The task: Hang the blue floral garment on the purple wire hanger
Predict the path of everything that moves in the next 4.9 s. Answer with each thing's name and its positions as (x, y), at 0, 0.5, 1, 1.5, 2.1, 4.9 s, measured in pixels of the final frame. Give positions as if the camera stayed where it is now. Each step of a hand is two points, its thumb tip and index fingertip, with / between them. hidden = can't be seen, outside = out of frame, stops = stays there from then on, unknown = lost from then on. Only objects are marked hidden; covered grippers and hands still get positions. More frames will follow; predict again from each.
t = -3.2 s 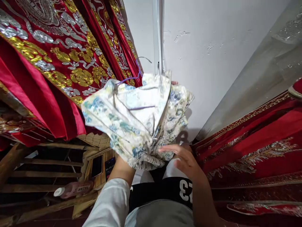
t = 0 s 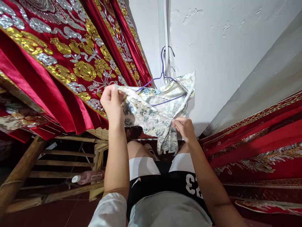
blue floral garment: (158, 112) (173, 119) (174, 142) (174, 142) (161, 131) hidden
left hand: (116, 88)/(120, 92) (144, 124)/(146, 125) (179, 141)/(180, 145) (166, 142)/(163, 146) (139, 135)/(140, 138) unknown
right hand: (171, 120)/(173, 128) (173, 138)/(174, 146) (180, 127)/(170, 136) (174, 134)/(168, 121) (177, 109)/(176, 110) (169, 135)/(162, 128)

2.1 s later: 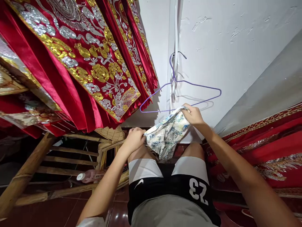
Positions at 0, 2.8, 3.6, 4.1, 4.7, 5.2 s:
blue floral garment: (166, 132) hidden (179, 116) (169, 119) (165, 120) (163, 121)
purple wire hanger: (178, 93) hidden (191, 77) (172, 86) (174, 88) (174, 88)
right hand: (182, 111)/(181, 113) (177, 137)/(170, 129) (229, 92)/(226, 100) (216, 102)/(210, 110) (180, 135)/(180, 139) (179, 137)/(181, 147)

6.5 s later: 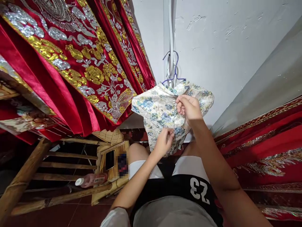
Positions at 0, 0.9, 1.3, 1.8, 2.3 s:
blue floral garment: (168, 113) (172, 113) (180, 123) (185, 142) (176, 141)
right hand: (177, 94)/(177, 101) (171, 129)/(171, 136) (178, 140)/(180, 146) (182, 124)/(177, 131) (184, 123)/(178, 119)

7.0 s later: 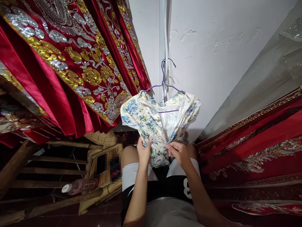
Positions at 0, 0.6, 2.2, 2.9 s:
blue floral garment: (159, 125) (165, 119) (169, 125) (169, 153)
left hand: (153, 140)/(147, 135) (169, 144)/(170, 147) (138, 124)/(140, 122) (169, 136)/(174, 128)
right hand: (166, 145)/(167, 151) (171, 119)/(171, 123) (172, 139)/(172, 144) (173, 141)/(165, 143)

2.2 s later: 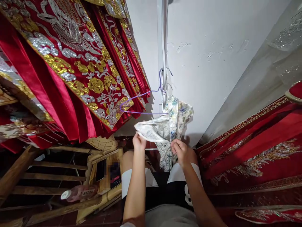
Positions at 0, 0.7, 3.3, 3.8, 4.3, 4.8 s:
blue floral garment: (169, 129) (169, 157) (161, 130) (129, 162) (158, 118) (159, 128)
purple wire hanger: (157, 100) (157, 100) (135, 102) (140, 133) (168, 93) (167, 98)
left hand: (139, 128)/(141, 126) (169, 140)/(174, 132) (139, 98)/(137, 102) (162, 108)/(165, 110) (150, 127)/(150, 123) (160, 147)/(156, 139)
right hand: (172, 142)/(172, 148) (172, 145)/(165, 147) unknown

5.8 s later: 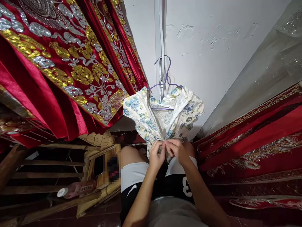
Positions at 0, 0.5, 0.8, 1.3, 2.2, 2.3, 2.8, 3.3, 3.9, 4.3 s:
blue floral garment: (163, 119) (163, 118) (164, 120) (157, 117) (166, 145) (169, 146) (171, 150) (159, 137) (165, 134) (164, 133)
purple wire hanger: (166, 92) (166, 92) (166, 92) (166, 92) (166, 92) (166, 92) (166, 92) (166, 92) (166, 92) (175, 97)
left hand: (164, 146)/(166, 147) (164, 141)/(167, 141) (167, 99)/(169, 97) (111, 105)/(117, 107) (161, 133)/(162, 136) (168, 137)/(169, 138) (166, 146)/(163, 152) (146, 143)/(139, 152) (138, 108)/(137, 115) (144, 98)/(149, 95)
right hand: (163, 139)/(165, 149) (165, 91)/(166, 101) (167, 96)/(167, 106) (167, 132)/(167, 138) (175, 134)/(176, 142) (176, 132)/(172, 138) (171, 150)/(169, 143) (169, 107)/(167, 101) (184, 115)/(187, 118) (188, 116)/(191, 105)

